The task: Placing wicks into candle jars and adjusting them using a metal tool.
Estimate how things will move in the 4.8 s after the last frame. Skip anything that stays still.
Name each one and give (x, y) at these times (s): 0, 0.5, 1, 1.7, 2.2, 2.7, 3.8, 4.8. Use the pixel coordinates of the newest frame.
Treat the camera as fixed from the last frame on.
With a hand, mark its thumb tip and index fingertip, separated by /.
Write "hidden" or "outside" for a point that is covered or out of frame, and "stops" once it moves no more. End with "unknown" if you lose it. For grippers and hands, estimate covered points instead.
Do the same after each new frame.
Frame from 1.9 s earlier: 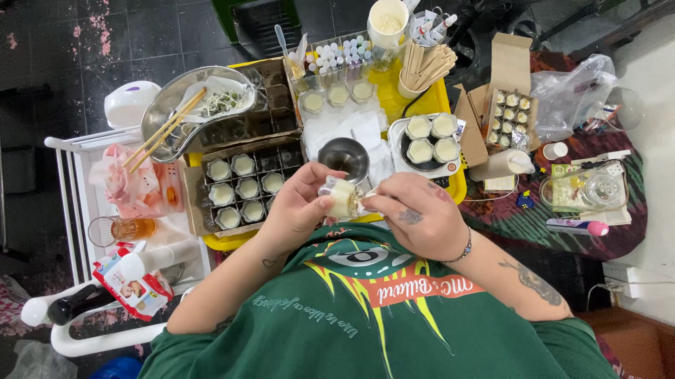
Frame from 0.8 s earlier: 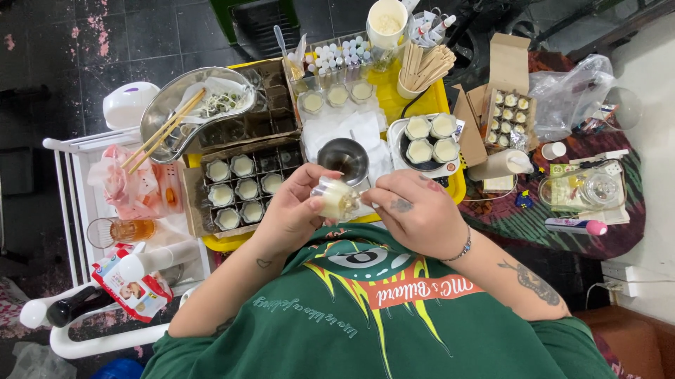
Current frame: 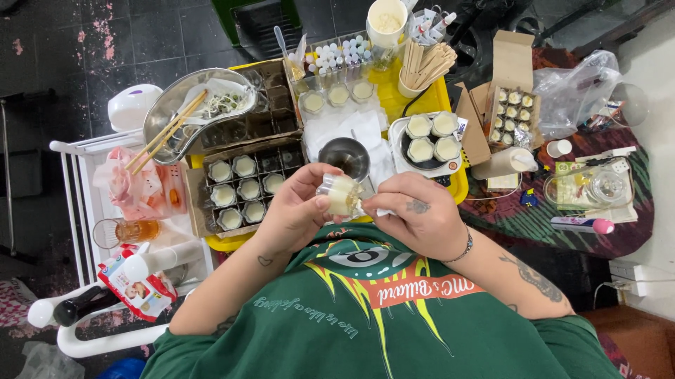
small glass candle jar with cream wax: (341, 196) (350, 188) (347, 190) (340, 179) (344, 185) (349, 190) (336, 188) (333, 186)
white tissue: (382, 212) (406, 192) (395, 194) (410, 191) (371, 196) (384, 203) (376, 197) (372, 199)
left hand: (325, 199)/(336, 173) (343, 207)/(336, 173) (353, 211)/(339, 183) (324, 178)/(333, 157) (335, 188)/(338, 164) (342, 203)/(342, 171) (313, 178)/(335, 163) (308, 171)/(336, 162)
right hand: (375, 212)/(371, 205) (389, 190)/(393, 181) (379, 198)/(377, 192) (393, 189)/(394, 178) (380, 192)/(371, 185) (382, 202)/(375, 196) (373, 201)/(370, 191) (374, 203)/(372, 198)

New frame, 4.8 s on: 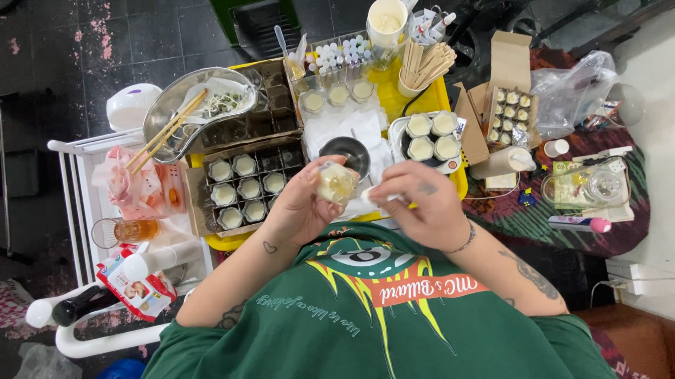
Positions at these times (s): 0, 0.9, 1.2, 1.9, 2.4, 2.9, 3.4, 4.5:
small glass candle jar with cream wax: (336, 183) (343, 177) (346, 177) (317, 131) (321, 123) stops
white tissue: (377, 196) (375, 196) (376, 191) (402, 174) (429, 178) (407, 176) (371, 170) (373, 146)
left hand: (312, 169)/(339, 160) (318, 163)/(346, 158) (324, 165)/(345, 157) (328, 139)/(320, 118) (324, 138)/(317, 105) (371, 167)/(366, 138) (361, 181)/(358, 153) (365, 163)/(365, 158)
right hand: (378, 200)/(376, 194) (366, 197)/(368, 186) (374, 197)/(379, 188) (405, 178)/(401, 173) (438, 184)/(433, 166) (418, 174)/(412, 162) (378, 186)/(387, 163) (405, 137)/(392, 123)

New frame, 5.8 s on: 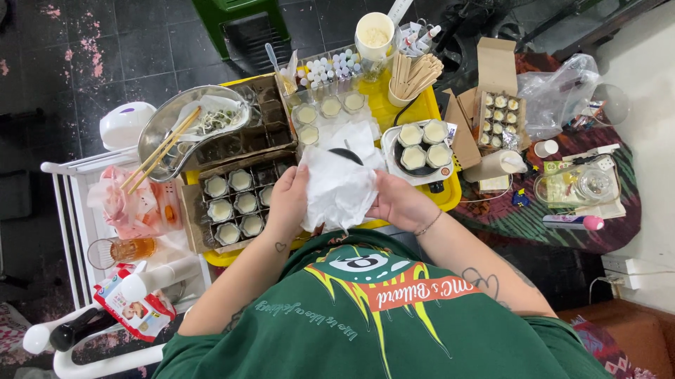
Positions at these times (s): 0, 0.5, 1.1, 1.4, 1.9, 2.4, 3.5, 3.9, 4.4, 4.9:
white tissue: (339, 189) (343, 193) (350, 201) (347, 204) (353, 199) (381, 184) (425, 200) (424, 195) stops
left hand: (305, 168)/(317, 176) (317, 192)/(321, 179) (304, 201)/(321, 197) (321, 201)/(322, 189) (340, 189)/(339, 177) (367, 190)/(373, 171) (375, 198)/(375, 188) (368, 193)/(370, 189) (358, 196)/(359, 191) (330, 204)/(331, 199)
right hand: (371, 174)/(353, 173) (379, 188)/(367, 171) (405, 192)/(382, 192) (401, 230)/(388, 218) (367, 221)/(362, 214) (384, 187)/(380, 179) (430, 195)/(435, 196) (421, 207)/(431, 190) (436, 199)/(444, 193) (387, 210)/(391, 205)

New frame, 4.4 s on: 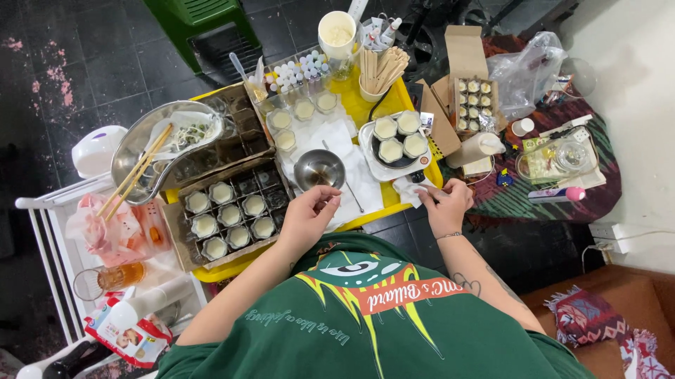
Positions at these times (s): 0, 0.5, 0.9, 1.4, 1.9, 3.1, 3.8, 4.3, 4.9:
thin metal wick tool: (346, 181) (346, 181) (346, 181) (344, 182) hidden (276, 157) (274, 170) (272, 172) (265, 164)
left hand: (338, 201)/(338, 196) (311, 212)/(312, 208) (299, 223)/(300, 218) (285, 231)/(283, 223) (294, 224)/(291, 220) (270, 206)/(261, 188) stops
right hand: (418, 194)/(426, 187) (371, 211)/(374, 205) (354, 197)/(353, 191) (357, 208)/(355, 198) (371, 211)/(365, 204) (266, 163)/(265, 161) (280, 169)/(262, 171) (275, 171)/(264, 174) (268, 165)/(256, 165)

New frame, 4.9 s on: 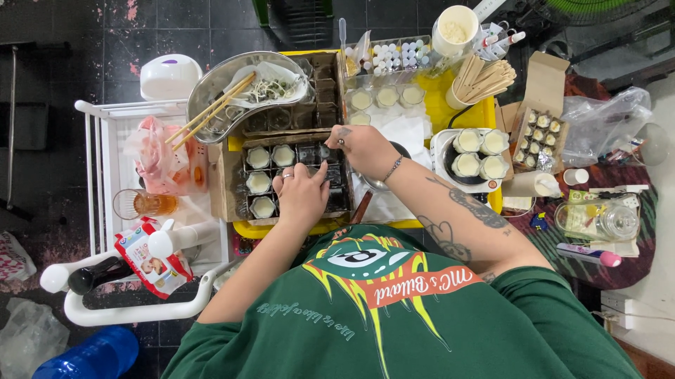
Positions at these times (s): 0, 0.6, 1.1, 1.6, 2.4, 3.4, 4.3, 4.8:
thin metal wick tool: (340, 143) (337, 144) (335, 157) (348, 151) (350, 159) (357, 157) (353, 153) (354, 150)
right hand: (344, 145)/(333, 142) (339, 146)/(333, 143) (342, 156)/(332, 155) (348, 155)/(341, 152) (350, 161)/(343, 159) (359, 160)/(352, 159) (355, 155)/(345, 153) (356, 153)/(350, 151)

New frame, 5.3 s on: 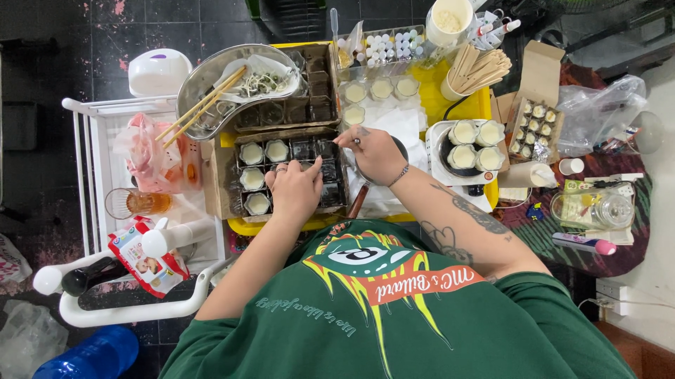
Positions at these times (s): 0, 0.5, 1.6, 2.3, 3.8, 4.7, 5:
thin metal wick tool: (351, 142) (357, 139) (426, 193) (437, 201) (396, 148) (335, 154) (340, 144)
left hand: (319, 177)/(320, 162) (319, 176)/(321, 161) (362, 203)/(341, 212) (364, 203)/(345, 213) (331, 182)/(320, 187) (318, 179)/(316, 159) (320, 181)/(320, 166)
right hand: (351, 144)/(344, 141) (351, 141)/(351, 139) (447, 201)/(459, 207) (460, 212)/(473, 218) (384, 149)/(398, 145) (335, 159)/(329, 155) (338, 149)/(331, 146)

